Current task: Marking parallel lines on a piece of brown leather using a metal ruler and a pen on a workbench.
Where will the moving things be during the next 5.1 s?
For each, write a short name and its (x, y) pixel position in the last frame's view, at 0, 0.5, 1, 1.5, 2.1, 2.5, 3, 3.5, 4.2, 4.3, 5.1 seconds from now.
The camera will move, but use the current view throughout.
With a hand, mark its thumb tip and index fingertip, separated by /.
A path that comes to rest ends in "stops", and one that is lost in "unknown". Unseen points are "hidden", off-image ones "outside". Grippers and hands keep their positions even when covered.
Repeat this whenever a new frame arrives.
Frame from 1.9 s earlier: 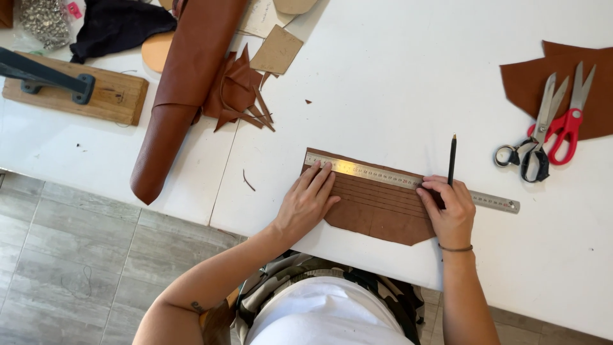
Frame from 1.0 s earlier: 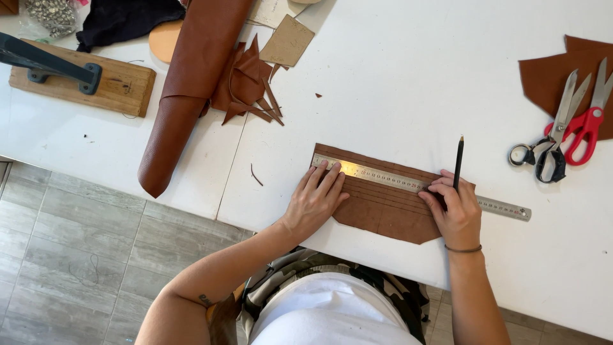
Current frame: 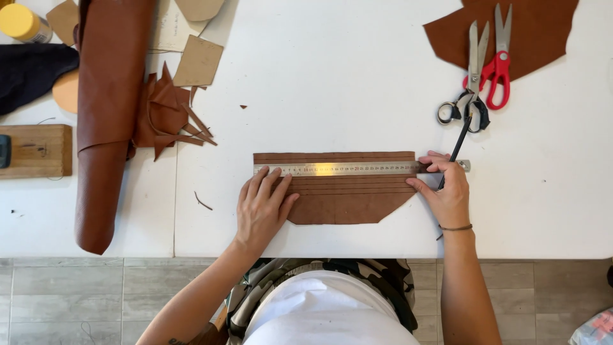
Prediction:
metal ruler: (362, 168) (362, 169) (365, 172) (362, 172) (362, 171) (381, 173) (390, 169) stops
black pen: (457, 150) (461, 150) (455, 155) (448, 152) (447, 148) (476, 151) (494, 152) (492, 153) (496, 153) (496, 154) (466, 174)
right hand: (407, 177)/(431, 172) (416, 171)/(434, 171) (414, 177)/(431, 175) (412, 174)/(425, 175) (412, 173)/(423, 173) (444, 174)/(451, 177) (451, 167)/(462, 169) (454, 169)/(461, 171) (454, 169)/(463, 171) (454, 169)/(463, 172) (473, 192)/(462, 165)

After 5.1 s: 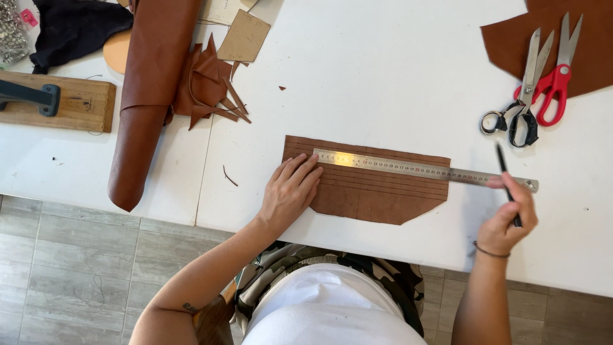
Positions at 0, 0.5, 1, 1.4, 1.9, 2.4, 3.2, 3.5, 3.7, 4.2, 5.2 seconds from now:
black pen: (509, 185) (422, 163) (426, 164) (420, 164) (422, 161) (414, 150) (414, 150) (414, 149) (415, 148) (421, 151) (429, 153)
left hand: (316, 176)/(320, 170) (330, 181)/(339, 169) (346, 194)/(343, 164) stops
right hand: (514, 205)/(505, 175) (414, 152)/(398, 142) (397, 158)/(395, 156) (394, 156)/(397, 156) (395, 155)/(396, 153) (382, 155)/(385, 152) (383, 154)/(385, 151) (383, 152)/(385, 150) (385, 151)/(386, 149) (390, 153)/(391, 150) (397, 155)/(399, 152)

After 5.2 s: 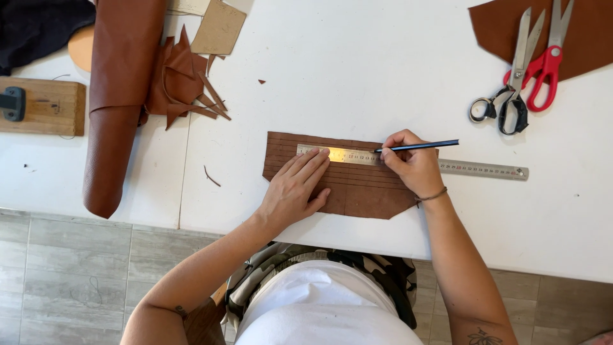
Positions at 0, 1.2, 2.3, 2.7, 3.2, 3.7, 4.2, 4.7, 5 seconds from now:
black pen: (415, 147) (424, 146) (426, 148) (424, 149) (434, 146) (431, 149) (438, 150) stops
right hand: (383, 150)/(385, 146) (389, 148)/(390, 145) (393, 151)/(394, 147) (390, 152)/(392, 148) (398, 148)/(399, 147) (398, 151)/(399, 148) stops

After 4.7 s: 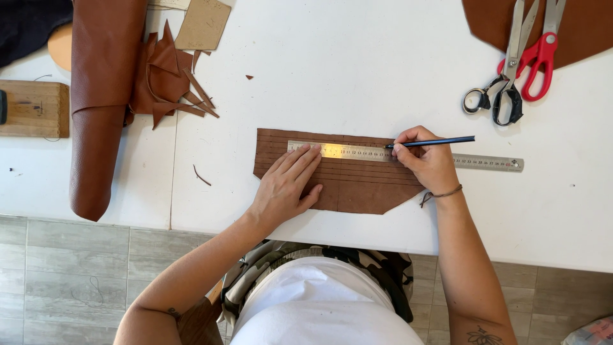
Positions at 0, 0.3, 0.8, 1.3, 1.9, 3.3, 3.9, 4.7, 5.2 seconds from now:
black pen: (429, 143) (429, 142) (437, 143) (435, 143) (441, 143) (445, 147) (456, 146) (452, 147) (462, 146)
right hand: (394, 146)/(396, 142) (395, 145)/(396, 141) (401, 146)/(402, 141) (400, 145)/(401, 141) (404, 146)/(407, 141) (410, 148)/(411, 143) (419, 147)/(421, 144) (416, 148)/(417, 144) (424, 147)/(425, 143)

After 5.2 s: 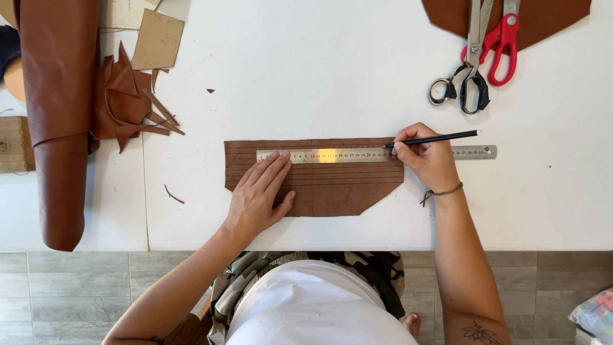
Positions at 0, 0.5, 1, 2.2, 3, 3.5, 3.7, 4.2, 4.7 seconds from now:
black pen: (431, 139) (428, 140) (437, 140) (361, 168) (372, 168) (368, 170) (367, 169) (375, 168) (375, 168)
right hand: (394, 143)/(395, 139) (392, 145)/(394, 140) (400, 143)/(400, 140) (332, 167)/(332, 164) (341, 166)/(342, 163) (336, 168)/(337, 165) (338, 167)/(338, 164) (345, 166)/(345, 164) (344, 167)/(344, 164)

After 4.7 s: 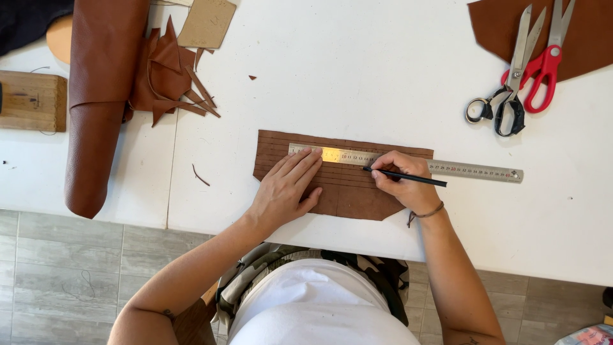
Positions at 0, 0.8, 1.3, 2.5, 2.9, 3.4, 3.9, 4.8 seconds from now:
black pen: (405, 176) (411, 177) (419, 178) (422, 180) (432, 178) (428, 179) (433, 182) (444, 181)
right hand: (374, 172)/(374, 168) (378, 170)/(380, 168) (386, 173)/(388, 170) (390, 172)/(392, 171) (399, 172)/(400, 169) (395, 173)/(397, 170) (401, 175)/(402, 173) (411, 175)/(411, 172)

